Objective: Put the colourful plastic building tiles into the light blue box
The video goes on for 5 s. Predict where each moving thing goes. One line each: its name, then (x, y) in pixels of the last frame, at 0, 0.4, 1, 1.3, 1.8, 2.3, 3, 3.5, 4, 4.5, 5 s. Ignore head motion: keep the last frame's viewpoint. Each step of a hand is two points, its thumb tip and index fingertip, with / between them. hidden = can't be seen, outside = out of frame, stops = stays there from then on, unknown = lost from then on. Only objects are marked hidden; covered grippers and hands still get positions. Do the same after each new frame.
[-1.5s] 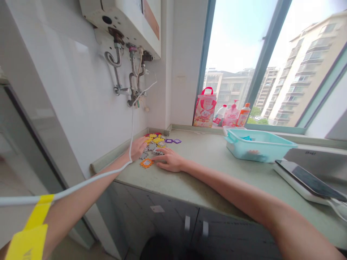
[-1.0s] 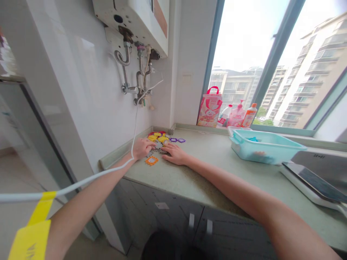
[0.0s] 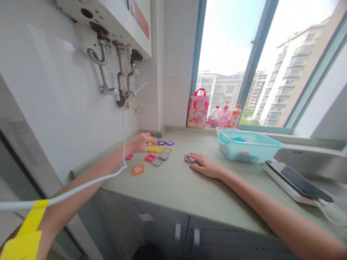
grey tile with printed centre: hidden hidden hidden hidden (169, 165) (169, 165) (169, 165) (169, 165) (169, 165) (168, 175) (191, 177)
red building tile: (150, 158) (150, 158) (150, 158) (150, 158) (150, 158) (150, 158) (150, 158) (150, 158) (150, 158) (150, 158) (167, 164)
left hand: (149, 148)/(156, 148) (146, 153)/(147, 146) (145, 141)/(144, 140) (148, 142)/(152, 141) (159, 155)/(165, 149) (157, 150)/(160, 148) (163, 155)/(169, 154) (156, 153)/(165, 154) (155, 156)/(165, 152) (157, 157)/(166, 149) (154, 155)/(161, 147)
right hand: (190, 167)/(186, 157) (191, 167)/(186, 157) (191, 167)/(186, 157) (191, 167)/(186, 157) (191, 167)/(186, 157) (190, 167)/(186, 157) (189, 166)/(185, 156) (189, 166)/(185, 156) (188, 166)/(183, 156) (161, 186)/(156, 168) (184, 183)/(177, 170)

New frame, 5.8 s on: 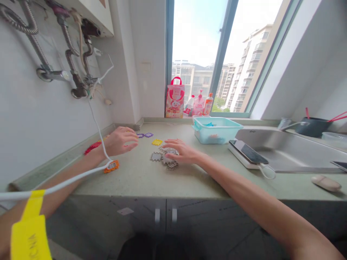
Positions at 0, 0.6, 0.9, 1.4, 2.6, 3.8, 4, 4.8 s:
bunch of grey tiles: (158, 148) (158, 148) (158, 148) (158, 148) (158, 148) (178, 144) (176, 144) (173, 145)
stack of grey tiles: hidden hidden hidden hidden (160, 130) (150, 144) (149, 143) (159, 145)
left hand: (139, 145)/(140, 144) (155, 138)/(148, 136) (150, 130)/(140, 131) (159, 129)/(151, 129) (161, 128)/(152, 129) (154, 148)/(158, 143) (154, 148)/(157, 144) (165, 147)/(167, 146)
right hand: (166, 156)/(162, 149) (182, 147)/(181, 146) (182, 147)/(180, 145) (183, 148)/(180, 144) (182, 148)/(180, 144) (190, 149)/(183, 144) (189, 149)/(184, 145) (179, 148)/(178, 145)

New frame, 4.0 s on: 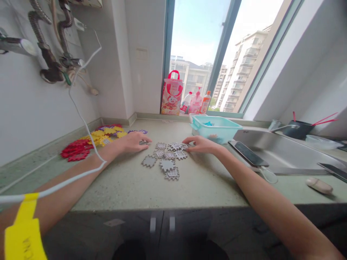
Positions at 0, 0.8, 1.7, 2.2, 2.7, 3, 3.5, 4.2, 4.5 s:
bunch of grey tiles: (179, 147) (174, 147) (177, 144) (175, 147) (185, 146) (186, 153) (176, 148) (178, 151) (185, 145)
stack of grey tiles: (144, 142) (155, 144) (159, 145) (158, 146) (159, 145) (155, 150) (155, 150) (149, 154) (145, 158)
left hand: (149, 148)/(152, 144) (162, 148)/(164, 146) (161, 149)/(162, 145) (159, 150)/(158, 142) (162, 150)/(159, 142) (154, 153)/(159, 139) (156, 156)/(158, 147) (148, 160)/(150, 152) (141, 170)/(151, 155)
right hand: (188, 150)/(182, 145) (177, 149)/(176, 145) (177, 148)/(176, 144) (174, 151)/(172, 146) (185, 150)/(183, 146) (186, 159)/(185, 152) (177, 156)/(175, 149) (176, 156)/(174, 149) (185, 149)/(184, 144)

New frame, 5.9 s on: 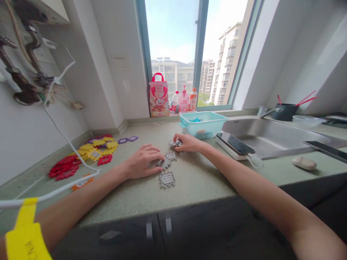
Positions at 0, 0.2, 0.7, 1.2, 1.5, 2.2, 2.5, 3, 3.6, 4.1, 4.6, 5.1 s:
bunch of grey tiles: (176, 144) (175, 144) (174, 143) (171, 154) (170, 154) (174, 140) (184, 124) hidden hidden hidden hidden hidden
stack of grey tiles: (161, 163) (161, 164) (149, 153) (153, 156) (151, 156) (147, 156) (146, 156) (147, 155) (147, 155) (144, 153) (141, 151) (196, 103)
grey tile with printed centre: hidden hidden hidden hidden (195, 158) (195, 158) (195, 158) (195, 158) (195, 158) (195, 158) (175, 150) hidden
left hand: (160, 169)/(164, 163) (159, 169)/(163, 161) (142, 153)/(147, 142) (157, 168)/(162, 148) (155, 161)/(160, 155) (152, 159)/(150, 156) (152, 159)/(148, 155) (150, 159)/(149, 154) (149, 158)/(148, 155) (148, 157)/(147, 154) (142, 156)/(146, 151) (198, 108)/(198, 105)
right hand: (176, 149)/(174, 143) (177, 150)/(174, 143) (175, 149)/(173, 142) (171, 162)/(167, 155) (170, 160)/(166, 155) (173, 144)/(171, 139) (181, 129)/(181, 124) (201, 117)/(204, 114) (204, 124)/(206, 124) (186, 122)/(187, 125) (170, 155)/(167, 153) (174, 147)/(172, 149)

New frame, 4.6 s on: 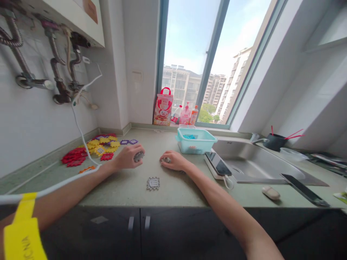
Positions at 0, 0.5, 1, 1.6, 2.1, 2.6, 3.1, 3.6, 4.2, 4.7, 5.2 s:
stack of grey tiles: (139, 156) (191, 124) hidden hidden hidden hidden hidden hidden hidden hidden hidden
grey tile with printed centre: (153, 183) (153, 183) (153, 183) (153, 183) (155, 179) (153, 164) (153, 164) (151, 163) (153, 164) (164, 152) (164, 152)
plain grey tile: (170, 166) (170, 166) (170, 166) (170, 166) (170, 166) (170, 166) (168, 164) (157, 164) (156, 165) (174, 141) hidden
grey tile with printed centre: (168, 160) hidden hidden hidden (183, 167) (178, 155) (173, 164) (159, 164) (157, 165) (176, 140) hidden
left hand: (139, 160)/(142, 157) (192, 128)/(193, 125) unknown
right hand: (162, 164)/(160, 162) (167, 157)/(165, 158) (168, 154)/(165, 150) (167, 156)/(166, 158) (182, 175)/(179, 160) (177, 162)/(175, 151) (172, 169)/(171, 163) (161, 169)/(156, 162) (158, 171)/(154, 165) (177, 146)/(175, 141) (201, 134)/(204, 131)

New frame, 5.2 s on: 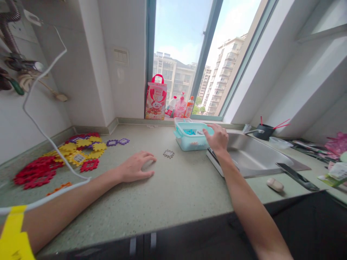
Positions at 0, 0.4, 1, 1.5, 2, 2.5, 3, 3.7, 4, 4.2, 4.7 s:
orange building tile: (60, 188) (60, 188) (60, 188) (60, 188) (60, 188) (60, 188) (60, 197) (200, 132) hidden hidden hidden
grey tile with printed centre: (169, 154) (168, 153) (188, 128) hidden hidden hidden hidden hidden hidden hidden hidden
left hand: (153, 172)/(157, 162) (153, 172)/(157, 162) (153, 172)/(157, 162) (153, 171)/(157, 162) (154, 173)/(157, 164) (156, 187)/(159, 175) (64, 203)/(63, 193) (197, 130)/(192, 120) (136, 142)/(134, 134) (86, 141)/(87, 138) (82, 148)/(84, 148)
right hand: (205, 128)/(207, 125) (170, 156)/(166, 151) (190, 136)/(187, 128) (204, 131)/(204, 130) (173, 153)/(167, 151) (170, 162)/(165, 161) (169, 162)/(164, 162) (170, 162)/(165, 162) (168, 164)/(162, 164) (161, 167)/(155, 164) (117, 158)/(113, 147)

